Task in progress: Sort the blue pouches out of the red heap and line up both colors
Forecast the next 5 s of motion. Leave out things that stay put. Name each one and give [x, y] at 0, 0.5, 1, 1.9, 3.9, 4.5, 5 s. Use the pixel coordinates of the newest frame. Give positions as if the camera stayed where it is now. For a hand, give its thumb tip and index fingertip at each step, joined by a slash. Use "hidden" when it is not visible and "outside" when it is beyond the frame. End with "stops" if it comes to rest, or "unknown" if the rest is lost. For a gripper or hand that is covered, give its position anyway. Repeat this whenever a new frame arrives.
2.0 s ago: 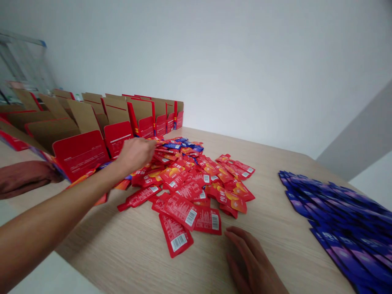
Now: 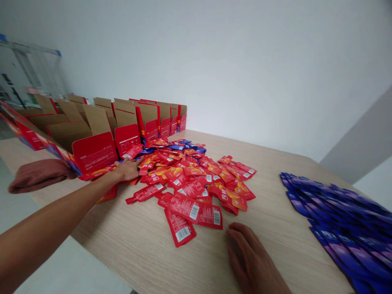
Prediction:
blue pouch: hidden hidden [142, 160] [146, 140] [251, 216] [321, 216] outside
blue pouch: hidden hidden [139, 154] [134, 119] hidden [244, 246] hidden
blue pouch: hidden hidden hidden [163, 134] hidden [221, 185] [221, 185]
left hand: [140, 171]/[142, 159] [142, 169]/[145, 163] [136, 159]/[144, 151] [151, 124]/[143, 116] unknown
right hand: [231, 247]/[224, 234] [230, 245]/[222, 237] [230, 245]/[223, 236] [231, 244]/[222, 236] [245, 228]/[256, 219] [334, 237]/[334, 234] outside

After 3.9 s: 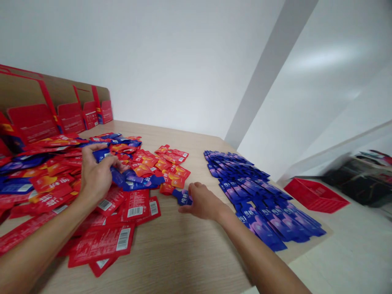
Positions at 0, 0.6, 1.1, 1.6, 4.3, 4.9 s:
blue pouch: [183, 197] [220, 178] [264, 185] hidden hidden hidden
blue pouch: hidden [153, 180] [153, 180] [153, 180] [153, 180] [149, 170]
blue pouch: hidden [134, 181] [134, 181] [134, 181] [134, 181] [147, 182]
right hand: [179, 209]/[187, 197] [226, 188]/[226, 187] [261, 182]/[264, 184] [237, 181]/[238, 179] [262, 199]/[264, 192] [210, 222]/[205, 215]

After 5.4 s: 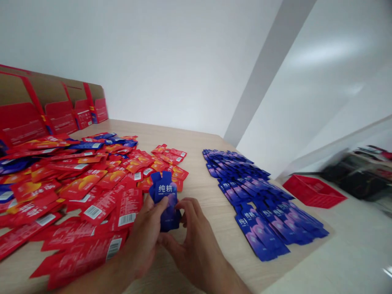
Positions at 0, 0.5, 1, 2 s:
blue pouch: [166, 201] [184, 216] [295, 215] [293, 219]
blue pouch: [155, 189] [171, 209] [179, 227] [219, 245]
left hand: [171, 196]/[166, 192] [173, 217]/[170, 209] [179, 215]/[177, 211] [217, 223]/[217, 227]
right hand: [162, 237]/[170, 213] [175, 237]/[181, 220] [282, 215]/[285, 210] [273, 219]/[277, 212]

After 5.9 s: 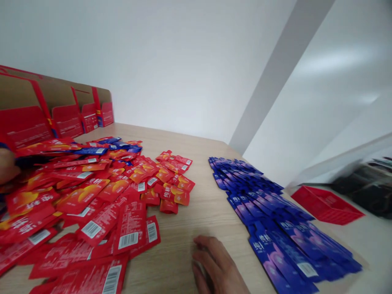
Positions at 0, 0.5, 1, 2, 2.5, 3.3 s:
bunch of blue pouches: hidden outside [26, 161] [189, 256] [185, 258] [205, 236]
blue pouch: hidden hidden hidden outside outside [164, 265]

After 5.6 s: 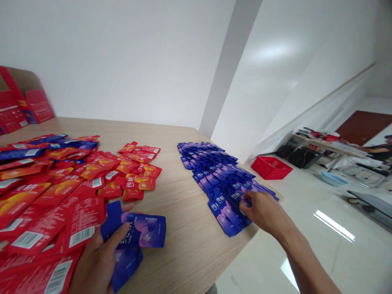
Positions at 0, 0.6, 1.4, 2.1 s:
blue pouch: hidden [177, 239] [183, 231] [187, 226]
blue pouch: hidden [200, 232] [223, 206] [228, 211]
right hand: [244, 200]/[244, 203] [198, 249]/[198, 231] [222, 208]/[229, 208] [180, 262]/[188, 225]

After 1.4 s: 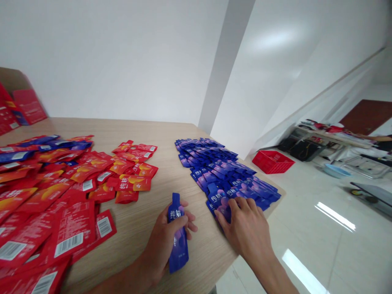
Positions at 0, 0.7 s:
blue pouch: [222, 206] [225, 213]
right hand: [220, 208]/[227, 207] [173, 271]/[182, 230]

